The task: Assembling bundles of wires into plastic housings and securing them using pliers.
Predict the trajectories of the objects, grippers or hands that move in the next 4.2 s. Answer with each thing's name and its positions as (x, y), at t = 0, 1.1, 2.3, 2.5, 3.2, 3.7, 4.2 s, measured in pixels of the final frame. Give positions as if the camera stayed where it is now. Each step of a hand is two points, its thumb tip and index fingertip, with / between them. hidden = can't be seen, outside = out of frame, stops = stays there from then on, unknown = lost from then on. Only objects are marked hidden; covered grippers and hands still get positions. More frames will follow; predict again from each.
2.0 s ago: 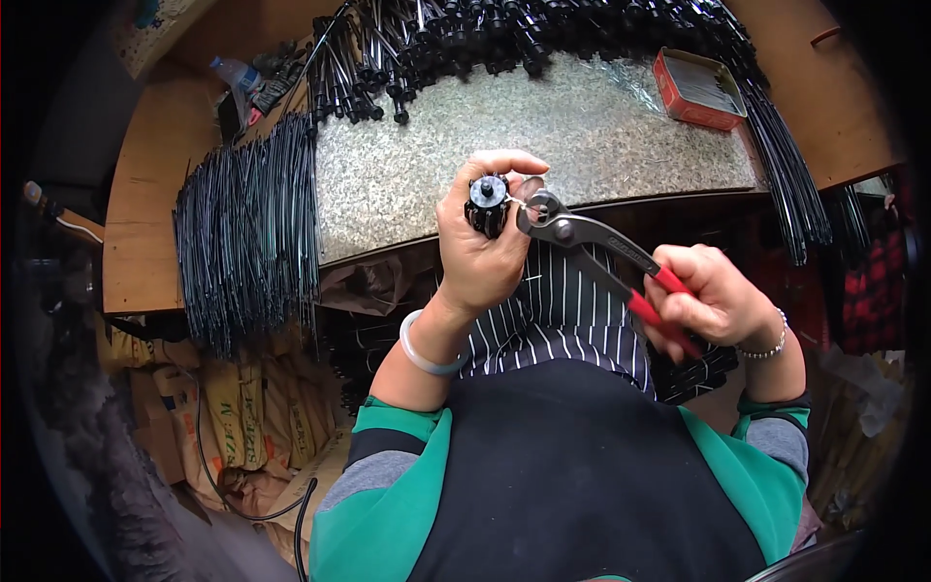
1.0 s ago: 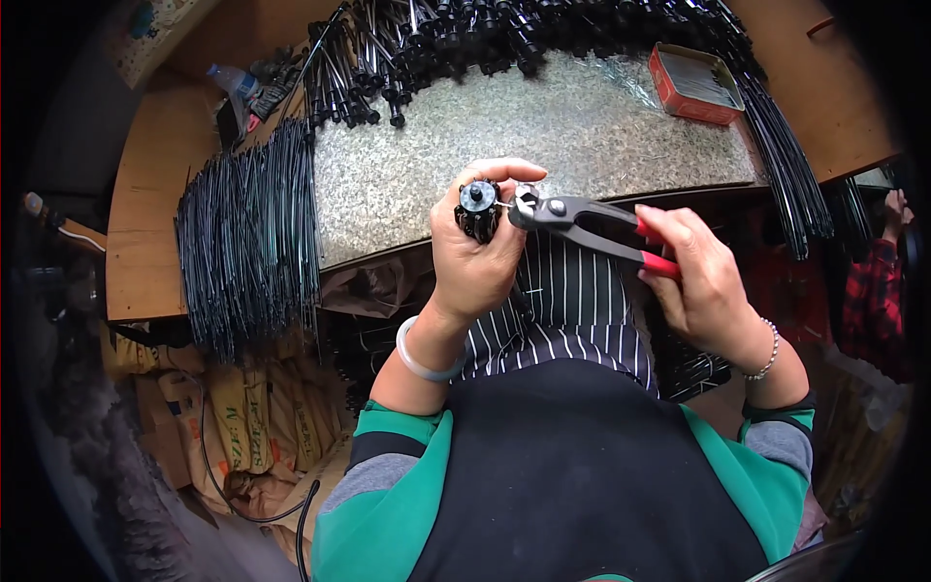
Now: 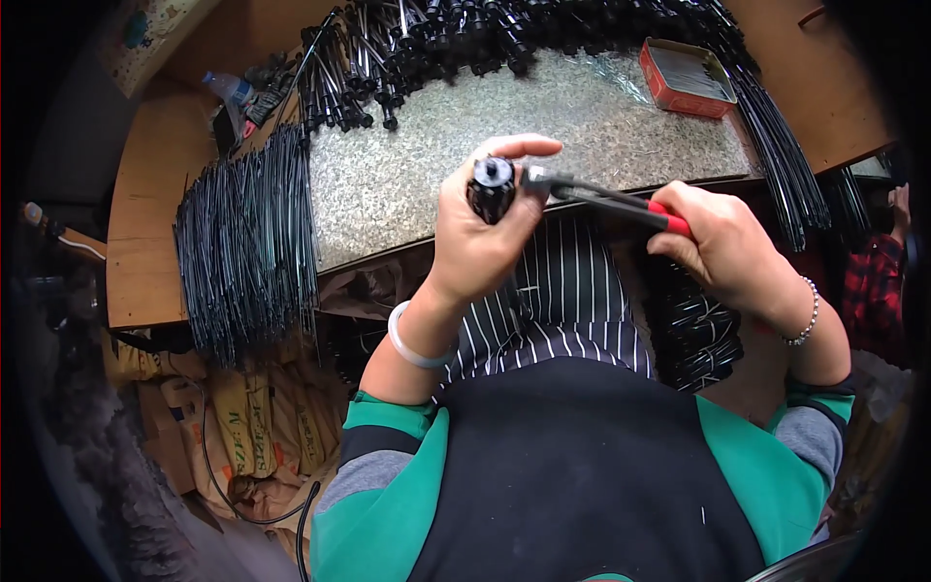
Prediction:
red-handled pliers: (611, 202) (678, 141) stops
black umbrella frame with shaft: (492, 192) (530, 51) (524, 36) (530, 37) (544, 41) (553, 64) (541, 53)
left hand: (535, 188)/(543, 148) (562, 74)/(507, 10) (554, 19)/outside (554, 29)/outside (545, 37)/outside (566, 67)/(523, 4) (565, 52)/outside
right hand: (654, 243)/(664, 208) (514, 138)/(568, 14) (551, 86)/(562, 65) (549, 92)/(572, 65) (578, 109)/(585, 81) (560, 118)/(565, 65) (566, 109)/(577, 54)

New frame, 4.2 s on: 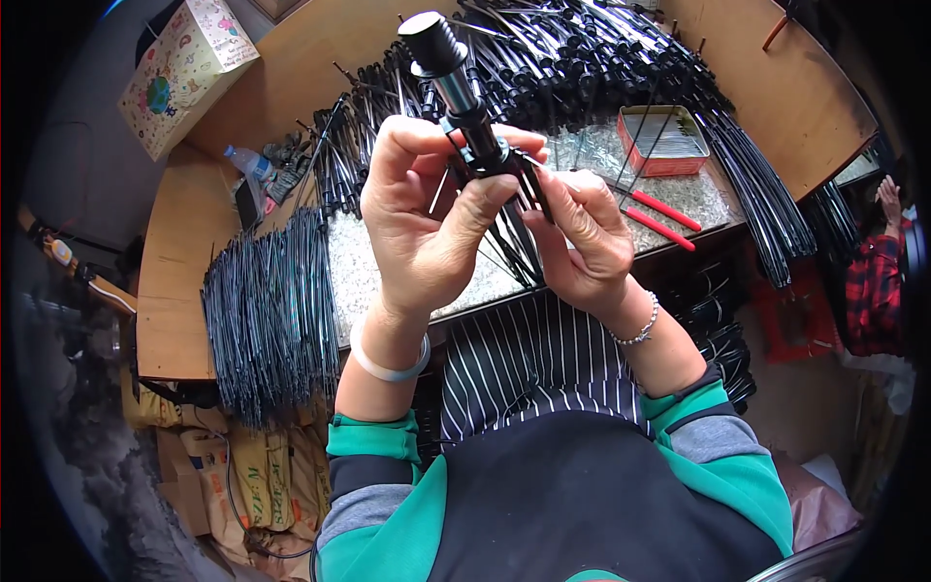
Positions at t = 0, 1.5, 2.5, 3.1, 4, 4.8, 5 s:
black umbrella frame with shaft: (498, 178) (531, 163) (529, 186) (530, 189) (527, 185) (507, 187) (490, 200)
left hand: (511, 182)/(460, 139) (467, 335)/(170, 353) (536, 206)/(535, 132) (547, 208)/(533, 132) (534, 178)/(524, 110) (549, 181)/(508, 94) (538, 188)/(477, 100)
right hand: (530, 212)/(529, 170) (535, 201)/(529, 138) (559, 229)/(535, 211) (543, 241)/(531, 216) (529, 232)/(533, 209) (536, 235)/(551, 216) (532, 255)/(569, 234)

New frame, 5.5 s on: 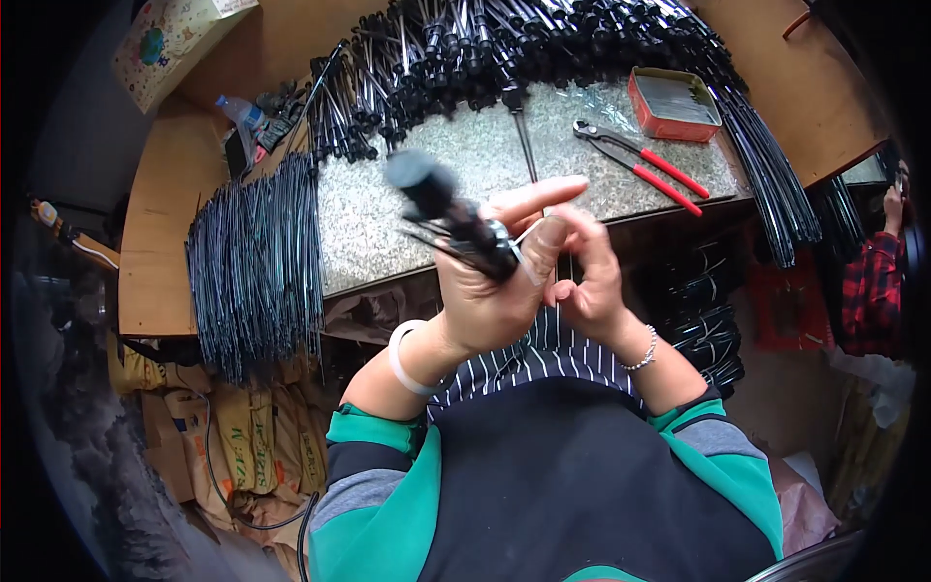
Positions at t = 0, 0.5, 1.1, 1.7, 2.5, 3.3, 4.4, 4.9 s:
red-handled pliers: (640, 162) (640, 162) (615, 196) (577, 214) (566, 305) (559, 272) (606, 148) (606, 148)
black umbrella frame with shaft: (487, 250) (526, 304) (457, 232) (456, 218) (457, 245) (470, 243) (523, 235) (749, 158)
left hand: (564, 226)/(571, 188) (548, 272)/(552, 230) (493, 202)/(503, 175) (493, 193)/(502, 171) (510, 234)/(517, 195) (510, 228)/(528, 200) (458, 171)/(447, 136) (499, 199)/(485, 157)
right hand: (554, 302)/(560, 216) (568, 271)/(570, 310) (646, 240)/(641, 208) (631, 247)/(636, 201) (622, 373)/(593, 336) (607, 316)/(575, 257) (576, 326)/(572, 244) (746, 194)/(747, 163)

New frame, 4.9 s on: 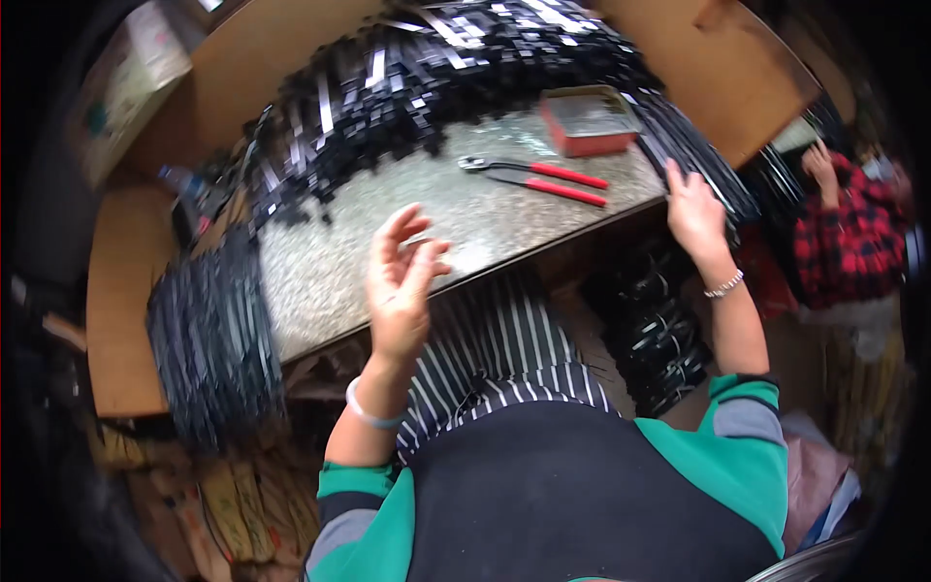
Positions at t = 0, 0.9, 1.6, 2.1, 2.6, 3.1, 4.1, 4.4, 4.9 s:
red-handled pliers: (532, 176) (532, 176) (552, 164) (542, 185) stops
bundle of black umbrella ribs: hidden (240, 292) (209, 255) (371, 162) (442, 241) (440, 272) (457, 244) (425, 237) (404, 237)
left hand: (432, 246)/(415, 205) (251, 274)/(223, 274) (215, 259)/(203, 265) (397, 191)/(347, 165) (465, 344)/(481, 355) (469, 374)/(489, 403) (533, 407)/(533, 409) (396, 220)/(277, 159) (362, 180)/(312, 140)
right hand: (682, 193)/(679, 162) (609, 191)/(610, 160) (591, 178)/(597, 153) (331, 211)/(329, 108) (396, 172)/(415, 152) (521, 245)/(521, 206) (497, 334)/(472, 335) (521, 361)/(487, 352) (513, 358)/(478, 325)

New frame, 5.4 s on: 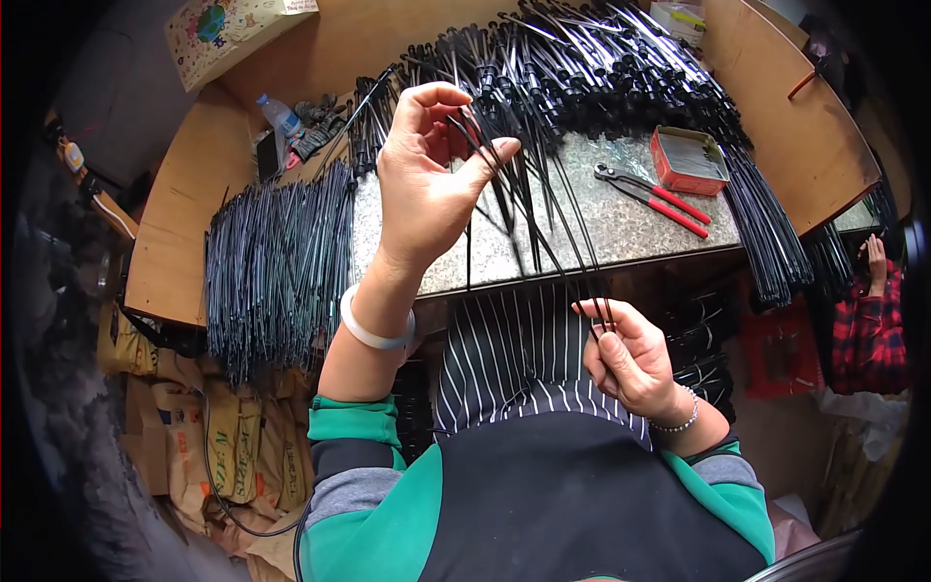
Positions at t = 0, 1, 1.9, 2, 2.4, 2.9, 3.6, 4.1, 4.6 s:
bundle of black umbrella ribs: (541, 204) (534, 212) (540, 211) (542, 211) (553, 191) (592, 182) (614, 138) (594, 156) (591, 190)
left hand: (513, 145)/(470, 108) (520, 148)/(461, 58) (526, 140)/(490, 92) (523, 141)/(488, 94) (518, 152)/(502, 118) (581, 188)/(487, 81) (331, 213)/(325, 219) (512, 211)/(506, 212) (550, 97)/(575, 104)
right hand: (600, 338)/(576, 302) (592, 320)/(562, 285) (601, 297)/(574, 272) (593, 307)/(567, 280) (610, 299)/(587, 273) (642, 260)/(606, 221) (641, 180)/(605, 151) (623, 194)/(581, 171) (641, 296)/(617, 293)

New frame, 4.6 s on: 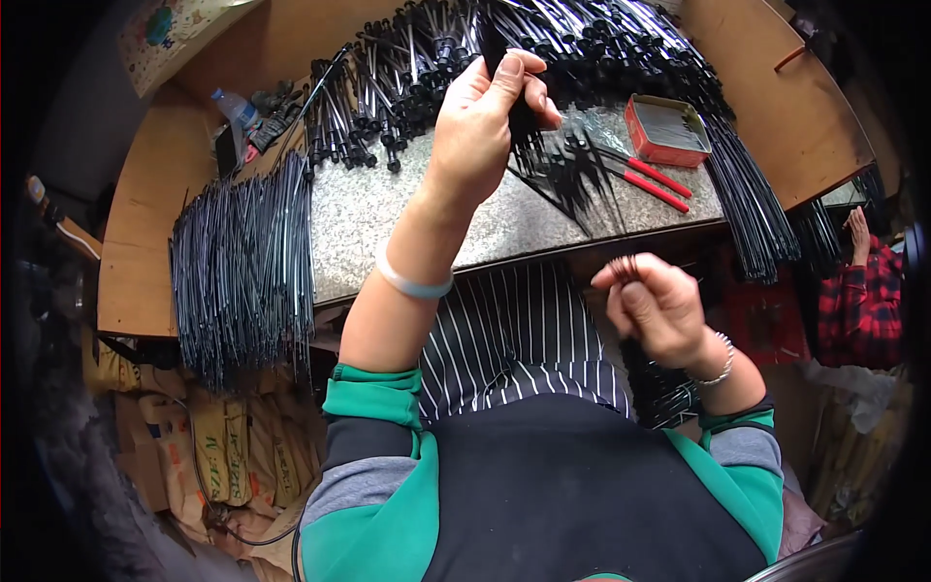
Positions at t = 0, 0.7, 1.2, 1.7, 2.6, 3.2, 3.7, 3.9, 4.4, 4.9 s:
bundle of black umbrella ribs: (560, 167) (546, 207) (541, 211) (545, 214) (555, 212) (555, 214) (557, 216) (556, 217) (557, 218) (552, 194)
thin silver tie wires: hidden hidden hidden hidden (594, 205) (593, 208) (590, 212) (585, 213) (584, 217) (551, 241)
left hand: (510, 64)/(540, 71) (549, 210)/(570, 183) (563, 240)/(580, 215) (553, 215)/(593, 212) (557, 224)/(606, 213) (561, 220)/(602, 215) (566, 225)/(605, 219) (570, 223)/(601, 222) (579, 228)/(605, 223) (582, 254)/(587, 233)
right hand: (619, 284)/(593, 279) (553, 210)/(549, 187) (540, 213)/(530, 201) (569, 201)/(556, 182) (618, 218)/(611, 205) (618, 217)/(613, 201) (609, 215)/(610, 205) (605, 214)/(606, 207) (601, 223)/(600, 210) (578, 244)/(576, 227)

